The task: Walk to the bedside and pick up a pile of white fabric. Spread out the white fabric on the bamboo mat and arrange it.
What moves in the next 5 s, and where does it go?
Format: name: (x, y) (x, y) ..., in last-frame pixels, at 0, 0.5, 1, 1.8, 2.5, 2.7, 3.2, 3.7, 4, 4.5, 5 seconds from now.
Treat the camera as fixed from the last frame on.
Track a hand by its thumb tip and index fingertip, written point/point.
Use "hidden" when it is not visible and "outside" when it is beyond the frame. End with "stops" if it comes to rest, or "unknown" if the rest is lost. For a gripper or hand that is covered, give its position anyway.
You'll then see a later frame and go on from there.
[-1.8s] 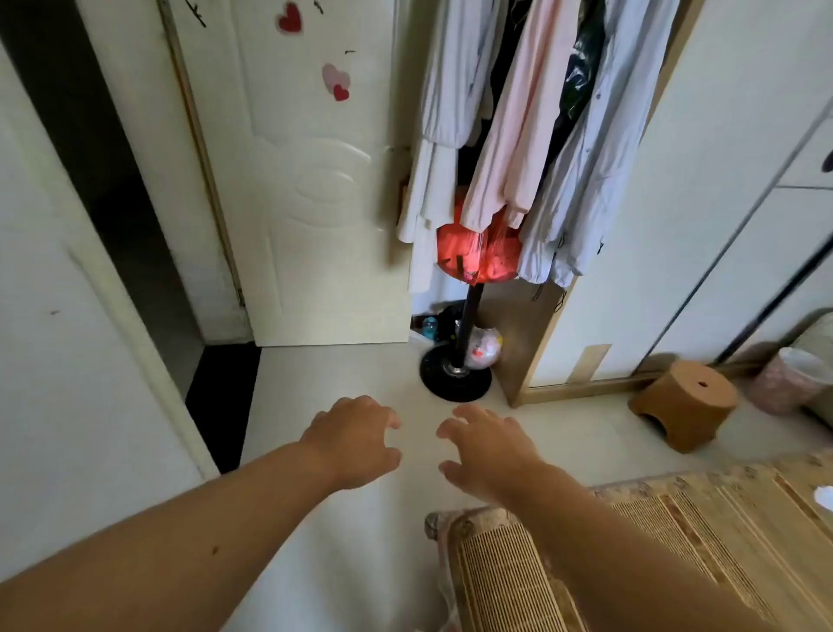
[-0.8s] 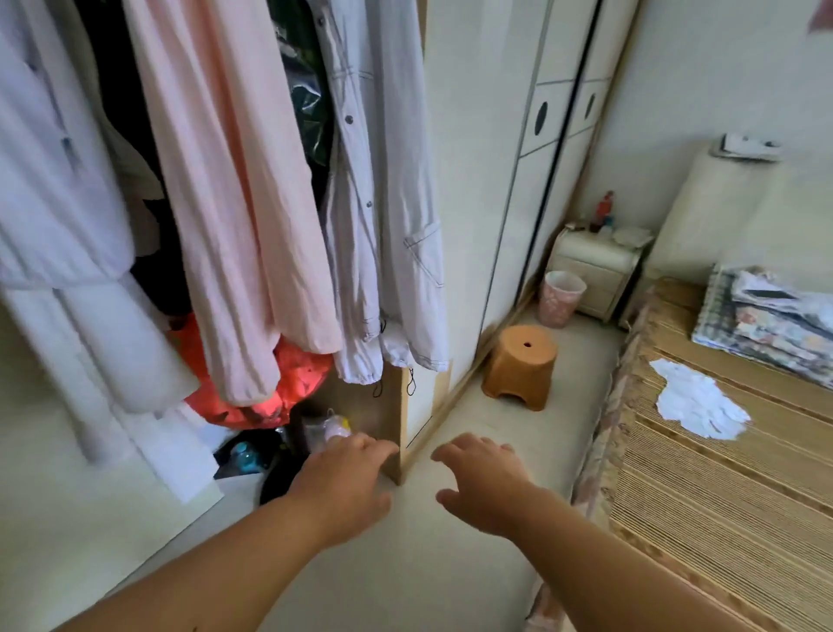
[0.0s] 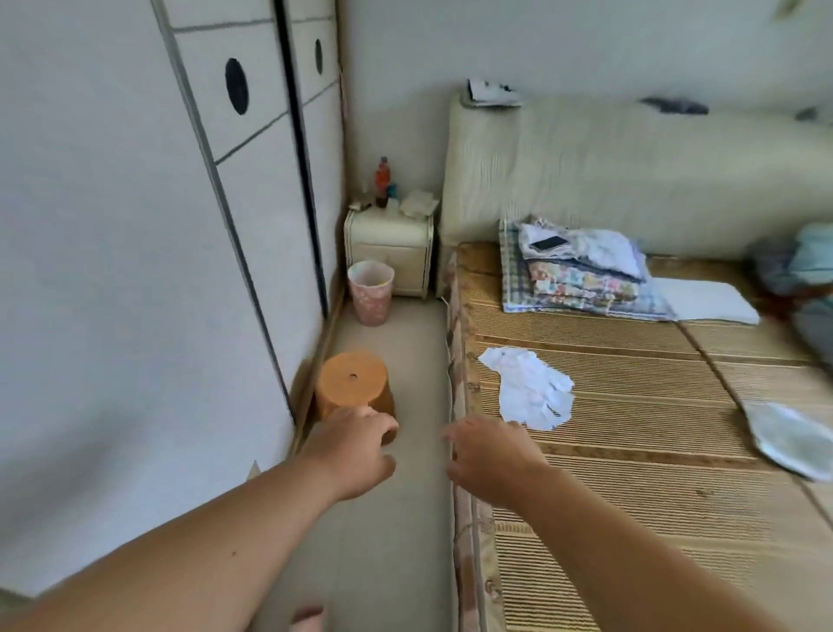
left hand: (393, 454)/(398, 423) (439, 303)/(450, 286) (519, 255)/(529, 249) (582, 250)/(603, 252) (565, 338)/(584, 336) (554, 362)/(574, 359) (510, 339)/(530, 332) (495, 342)/(515, 337) (512, 355)/(530, 349) (510, 365)/(531, 362) (510, 354)/(510, 353)
right hand: (441, 456)/(435, 433) (466, 324)/(466, 318) (529, 274)/(535, 269) (588, 267)/(603, 271) (562, 343)/(583, 340) (554, 366)/(579, 358) (509, 344)/(532, 335) (500, 358)/(523, 351) (514, 360)/(534, 360) (514, 368)/(515, 369) (506, 365)/(509, 361)

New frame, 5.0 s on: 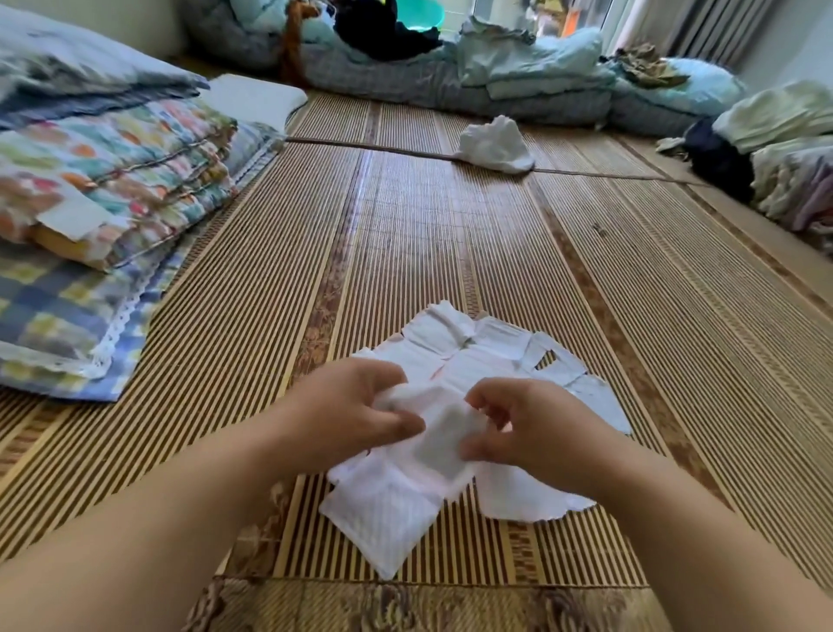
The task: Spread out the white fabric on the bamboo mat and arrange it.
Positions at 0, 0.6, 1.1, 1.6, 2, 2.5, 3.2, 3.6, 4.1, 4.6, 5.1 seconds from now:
white fabric eye mask: (449, 443) (398, 453) (443, 433) (475, 427) (473, 429) (474, 435) (475, 433) (474, 432) (477, 428) (458, 431) (466, 414)
left hand: (428, 421)/(418, 420) (377, 367)/(367, 372) (369, 375)/(367, 380) (357, 407)/(354, 383) (364, 396)/(361, 396) (442, 408)/(449, 394) (408, 433)/(387, 408) (389, 414)/(377, 435) (416, 400)/(406, 413) (452, 398)/(449, 404) (443, 390)/(458, 394)
right hand: (454, 447)/(462, 432) (486, 541)/(505, 518) (578, 426)/(571, 391) (607, 424)/(611, 408) (505, 414)/(518, 414) (504, 448)/(491, 424) (523, 440)/(547, 439) (543, 409)/(551, 424) (552, 392)/(560, 408) (444, 396)/(444, 390) (435, 438)/(415, 394)

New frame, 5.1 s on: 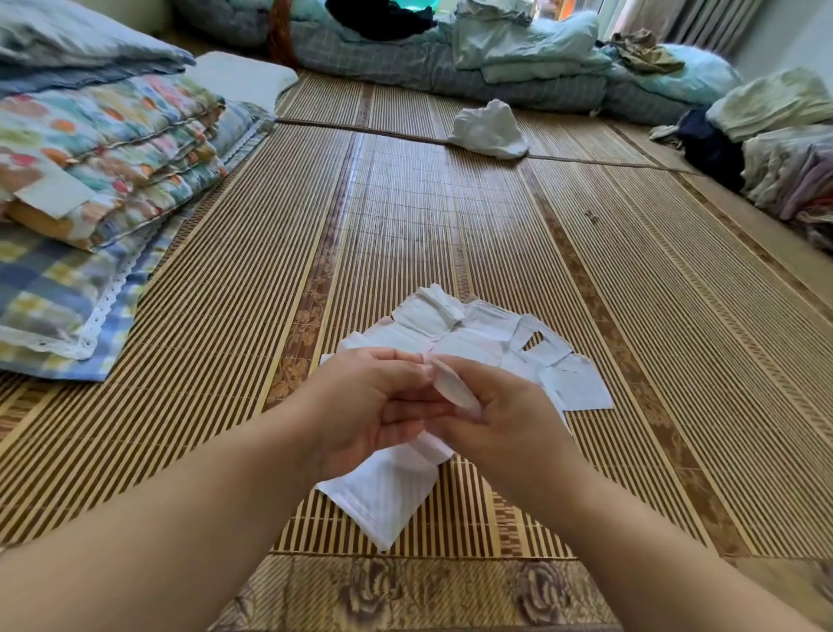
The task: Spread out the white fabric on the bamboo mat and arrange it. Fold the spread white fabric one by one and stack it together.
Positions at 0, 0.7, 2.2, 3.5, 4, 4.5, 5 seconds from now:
white fabric eye mask: (454, 390) (708, 436) (702, 453) stops
white fabric eye mask: (466, 348) (466, 348) (424, 396) (414, 403) (408, 407) (411, 397) (485, 406)
left hand: (432, 370)/(447, 374) (367, 390)/(355, 336) (400, 460)/(370, 447) (393, 389)/(401, 387) (393, 393)/(413, 387) (366, 378)/(408, 374) (357, 341)/(354, 357)
right hand: (425, 417)/(405, 373) (704, 420)/(728, 394) (443, 399)/(434, 363) (438, 399)/(428, 354) (429, 403)/(419, 348) (449, 380)/(450, 367) (520, 391)/(535, 379)

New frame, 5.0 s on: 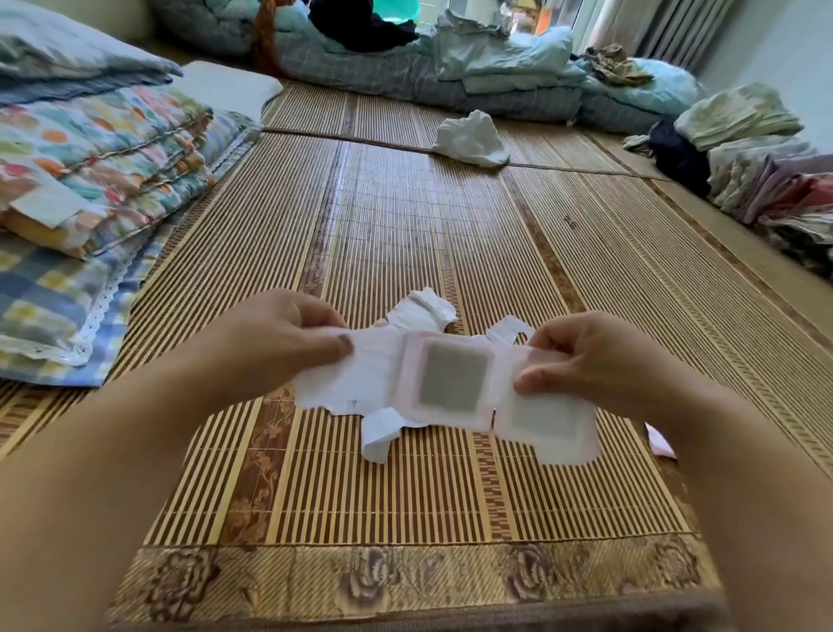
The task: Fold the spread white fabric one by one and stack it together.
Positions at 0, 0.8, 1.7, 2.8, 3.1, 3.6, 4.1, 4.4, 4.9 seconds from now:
white fabric eye mask: (475, 387) (446, 385) (437, 384) (436, 390) (429, 389) (435, 389) (438, 389) (446, 369) (422, 385)
left hand: (352, 341)/(350, 357) (327, 348)/(317, 358) (409, 362)/(418, 362) (373, 373)/(352, 365) (375, 375)/(352, 357) (376, 376)/(352, 368) (374, 378)/(358, 389) (395, 353)/(383, 325) (420, 377)/(441, 326)
right hand: (506, 384)/(520, 373) (563, 372)/(564, 372) (472, 331)/(460, 361) (466, 348)/(461, 350) (455, 343)/(439, 353) (501, 335)/(509, 331) (501, 390)/(511, 400) (511, 353)/(519, 369) (413, 350)/(402, 360)

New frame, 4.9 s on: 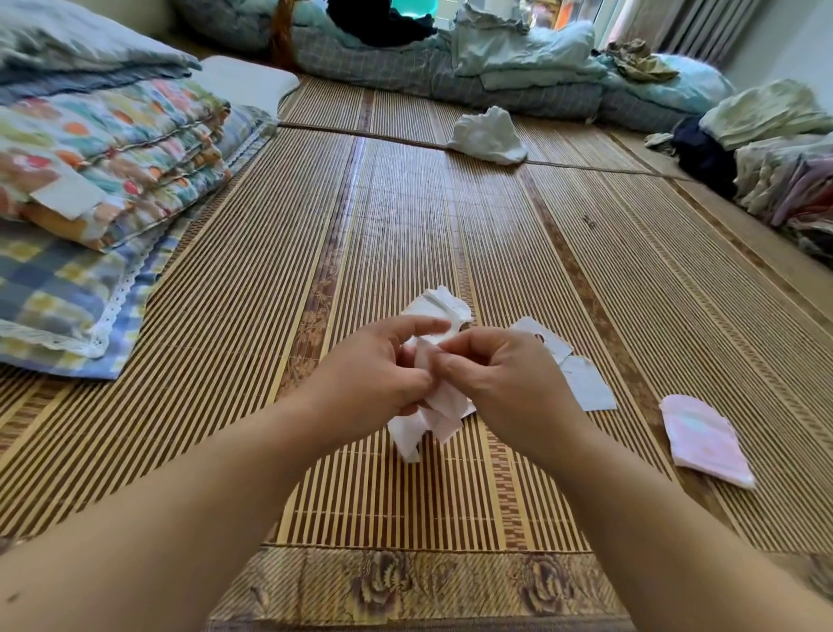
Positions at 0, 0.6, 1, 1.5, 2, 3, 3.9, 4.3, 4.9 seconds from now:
white fabric eye mask: (442, 391) (440, 392) (478, 340) (694, 422) (701, 432) (716, 431) stops
white fabric eye mask: (432, 310) (432, 310) (432, 310) (432, 310) (432, 310) (432, 310) (432, 335) (389, 367) (465, 357)
left hand: (436, 379)/(459, 328) (435, 366)/(449, 340) (440, 336)/(436, 297) (436, 389)/(440, 361) (430, 395)/(437, 371) (395, 352)/(361, 341) (397, 291)/(391, 283) (365, 286)/(371, 277) (312, 247)/(339, 250)
right hand: (430, 352)/(418, 361) (429, 356)/(425, 365) (483, 341)/(474, 350) (716, 399)/(719, 388) (728, 408)/(739, 392) (445, 422)/(447, 375) (446, 377)/(441, 300) (438, 384)/(437, 348) (499, 346)/(495, 349)

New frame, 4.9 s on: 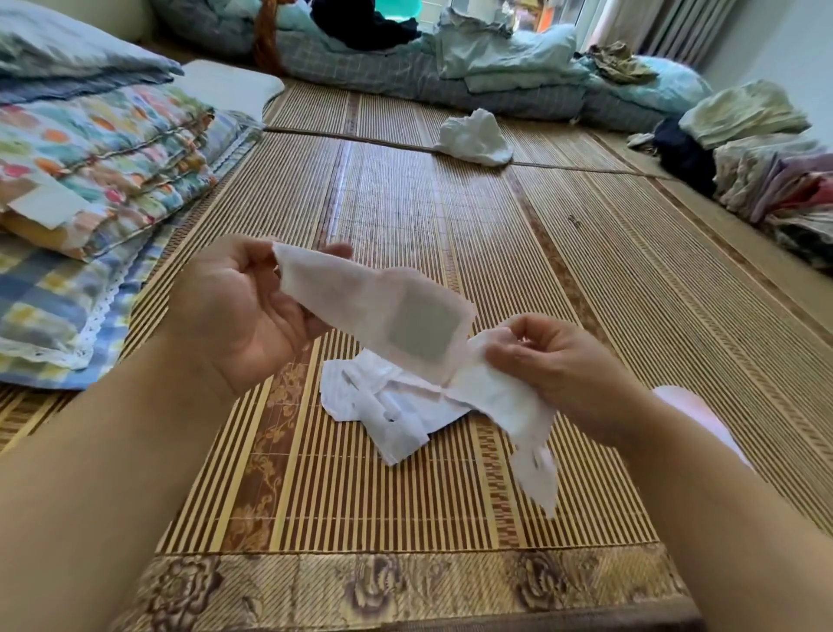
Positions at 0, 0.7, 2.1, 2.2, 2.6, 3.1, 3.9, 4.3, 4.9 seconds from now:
white fabric eye mask: (453, 358) (496, 440) (496, 468) (497, 468) (494, 474) (492, 479) (485, 465) (501, 426) (485, 452)
left hand: (298, 252)/(326, 254) (348, 400)/(369, 371) (339, 504)/(398, 477) (349, 484)/(393, 455) (385, 442)/(410, 421) (497, 446)/(505, 421) (412, 454)/(399, 434) (430, 400)/(418, 419) (479, 410)/(482, 425)
right hand: (487, 346)/(483, 349) (584, 471)/(581, 447) (635, 444)/(640, 449) (629, 436)/(639, 447) (517, 430)/(521, 444) (517, 423)/(498, 433) (536, 476)/(561, 476) (572, 433)/(574, 419) (473, 409)/(474, 414)

